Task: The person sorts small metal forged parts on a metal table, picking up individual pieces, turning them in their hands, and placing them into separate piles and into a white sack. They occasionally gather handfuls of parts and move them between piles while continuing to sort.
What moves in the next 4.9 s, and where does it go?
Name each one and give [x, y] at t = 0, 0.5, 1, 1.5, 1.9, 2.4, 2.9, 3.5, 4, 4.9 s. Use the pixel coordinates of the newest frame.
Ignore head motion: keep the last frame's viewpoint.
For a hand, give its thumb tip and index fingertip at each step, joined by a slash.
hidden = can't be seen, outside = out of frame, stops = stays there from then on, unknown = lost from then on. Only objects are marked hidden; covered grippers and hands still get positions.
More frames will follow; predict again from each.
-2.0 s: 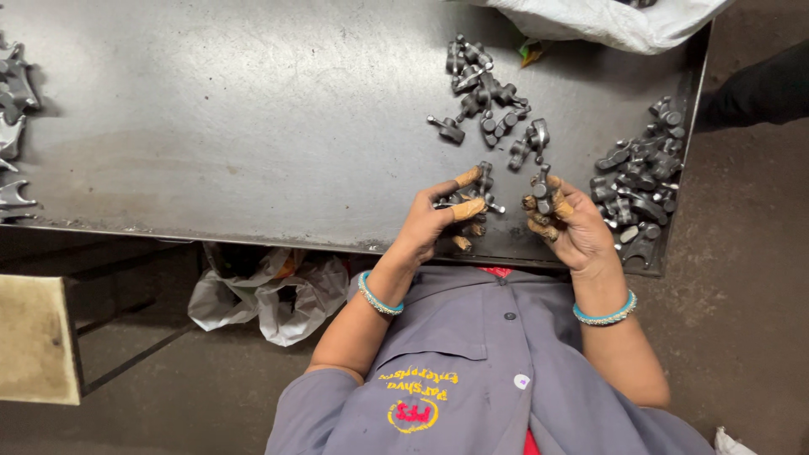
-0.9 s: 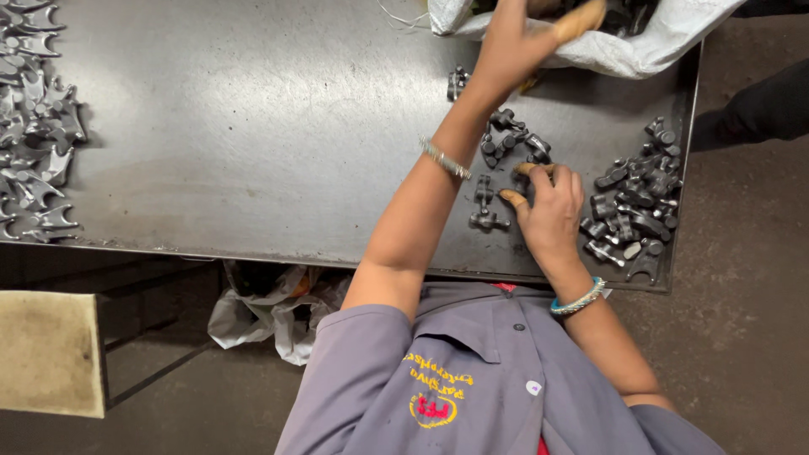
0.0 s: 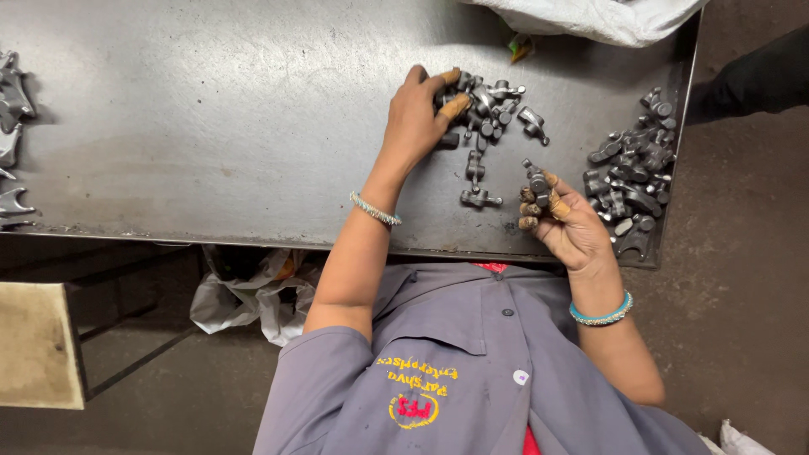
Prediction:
small forged rocker arm: [537, 183] [473, 195] [452, 197] hidden hidden hidden hidden hidden hidden hidden
small forged rocker arm: [532, 124] [532, 124] [495, 151] hidden hidden hidden hidden hidden hidden hidden
second handful of forged metal parts: hidden hidden hidden [444, 193] [458, 204] [453, 206] [455, 214] [464, 215] [453, 209] [453, 222]
small forged rocker arm: hidden hidden hidden [494, 117] [526, 161] [522, 159] [533, 158] [537, 179] hidden hidden
small forged rocker arm: hidden hidden hidden hidden [491, 165] [491, 165] [491, 165] [491, 165] [490, 165] [481, 200]
left hand: [467, 100]/[454, 72] [467, 161]/[485, 160] [443, 157]/[471, 165] [435, 154]/[460, 167] [462, 171]/[484, 173] [447, 174]/[469, 184] [454, 185]/[470, 190] [464, 188]/[479, 186] [442, 173]/[471, 185] [456, 190]/[471, 194]
right hand: [553, 195]/[539, 175] [518, 165]/[526, 142] [509, 151]/[506, 134] [482, 128]/[496, 106] [542, 156]/[537, 144] [526, 168]/[532, 152] [527, 173]/[543, 150] [553, 180]/[540, 167] [504, 170]/[490, 149] [510, 197]/[501, 186]

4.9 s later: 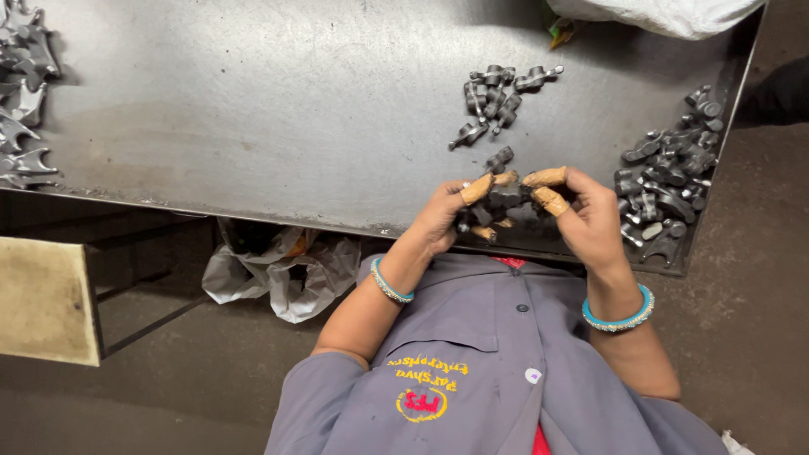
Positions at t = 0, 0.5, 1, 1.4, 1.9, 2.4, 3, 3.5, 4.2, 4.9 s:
second handful of forged metal parts: [475, 215] [504, 150] hidden hidden hidden hidden hidden hidden hidden hidden
small forged rocker arm: [499, 159] [500, 161] [501, 164] [502, 169] [510, 182] [462, 160] hidden hidden hidden hidden
small forged rocker arm: hidden hidden [513, 115] [513, 115] [513, 115] [514, 118] [543, 156] hidden hidden hidden
small forged rocker arm: [537, 78] [537, 78] [537, 78] [537, 78] [537, 78] [537, 78] [537, 78] [535, 84] [553, 172] hidden
third handful of forged metal parts: hidden hidden hidden hidden hidden hidden hidden [479, 148] [472, 165] [465, 182]
small forged rocker arm: hidden hidden hidden hidden hidden hidden [500, 147] [517, 155] stops
small forged rocker arm: hidden hidden hidden hidden hidden hidden hidden hidden [506, 113] [522, 131]
left hand: [482, 181]/[496, 187] [501, 100]/[534, 117] outside [487, 171]/[483, 152] [485, 173]/[492, 172] [491, 156]/[488, 149] [494, 163]/[483, 144] [508, 136]/[506, 124] [499, 148]/[494, 107] [487, 170]/[496, 154]
right hand: [541, 194]/[533, 181] [559, 158]/[566, 134] [508, 176]/[496, 142] [517, 177]/[525, 156] [534, 178]/[532, 166] [527, 132]/[512, 100] [551, 176]/[558, 153] [524, 107]/[540, 64] [564, 180]/[580, 163] [555, 198]/[593, 176]

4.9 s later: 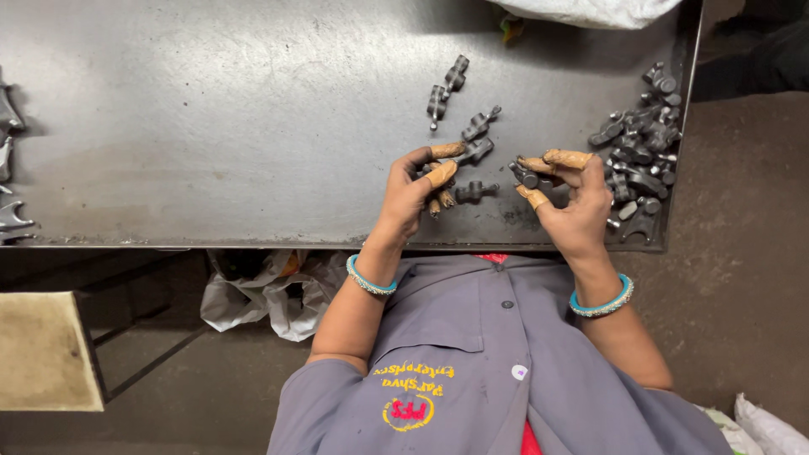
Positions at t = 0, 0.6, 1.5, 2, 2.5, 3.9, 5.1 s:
third handful of forged metal parts: [432, 181] [430, 192] [439, 197] [463, 203] [423, 193] [422, 193] outside
small forged rocker arm: [525, 174] [531, 187] [547, 187] hidden hidden hidden hidden
small forged rocker arm: [477, 150] [477, 150] [477, 150] [479, 157] [504, 167] hidden hidden
left hand: [452, 166]/[459, 149] [444, 169]/[453, 158] [445, 172]/[462, 167] [455, 168]/[480, 171] [419, 163]/[438, 153] [408, 161]/[436, 155] outside
right hand: [523, 186]/[556, 159] [524, 196]/[552, 169] [564, 183]/[542, 175] [497, 170]/[485, 153] [497, 183]/[502, 153] [486, 140]/[496, 110] [457, 214]/[456, 191]

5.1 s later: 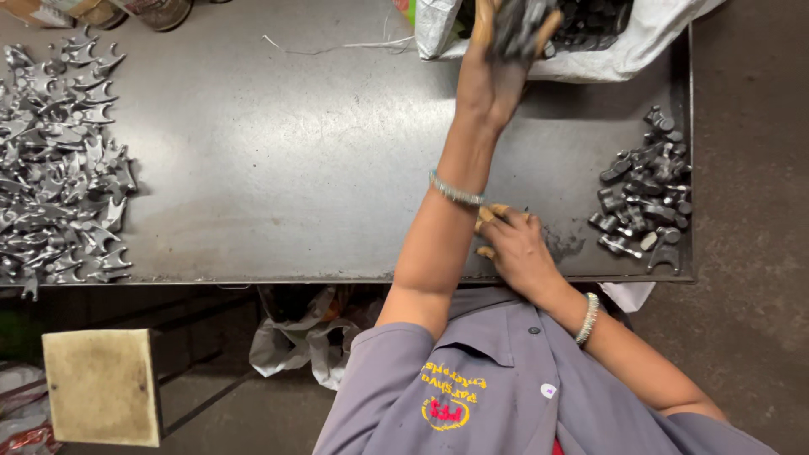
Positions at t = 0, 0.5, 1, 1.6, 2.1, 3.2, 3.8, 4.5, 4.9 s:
small forged rocker arm: hidden [533, 208] [522, 227] [514, 231] hidden hidden hidden hidden hidden
small forged rocker arm: [464, 153] [464, 153] [464, 153] [464, 153] [464, 153] [464, 153] [505, 168] hidden hidden
left hand: outside [505, 199]/[493, 156] [500, 228]/[489, 196] [473, 235]/[465, 213] [489, 251]/[470, 227] [449, 266]/[428, 239] [460, 265]/[437, 235] [431, 260]/[423, 233] [446, 263]/[438, 234]
right hand: [485, 248]/[482, 226] [542, 212]/[546, 188] [533, 218]/[527, 204] [515, 211]/[517, 210] [463, 148]/[447, 119] [419, 141]/[437, 115] [472, 164]/[465, 147] [568, 205]/[561, 190] [587, 203]/[582, 190]

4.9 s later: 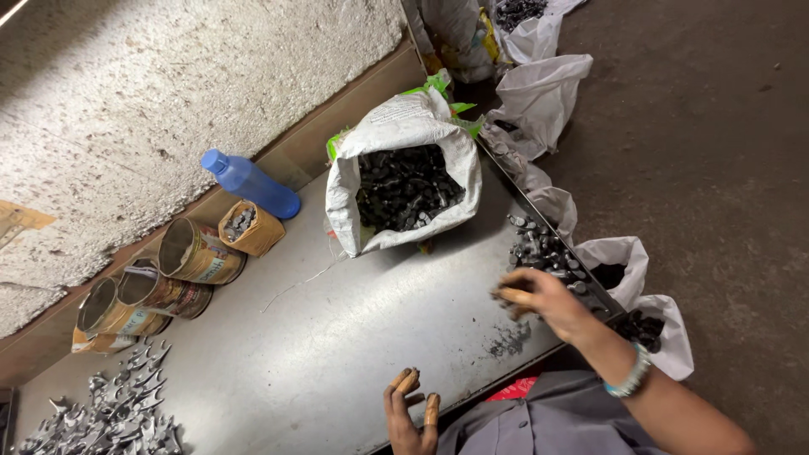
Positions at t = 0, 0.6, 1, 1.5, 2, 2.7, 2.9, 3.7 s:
left hand: [435, 394]/[415, 371] [478, 346]/[483, 333] [465, 369]/[474, 353] [470, 374]/[475, 374] [473, 372]/[476, 361] [474, 374]/[479, 352] [473, 367]/[476, 349] [506, 351]/[483, 330]
right hand: [505, 292]/[500, 285] [473, 340]/[466, 318] [459, 361]/[463, 349] [454, 365]/[470, 361] [460, 365]/[466, 363] [473, 348]/[469, 345] [481, 339]/[473, 336] [416, 370]/[404, 374]

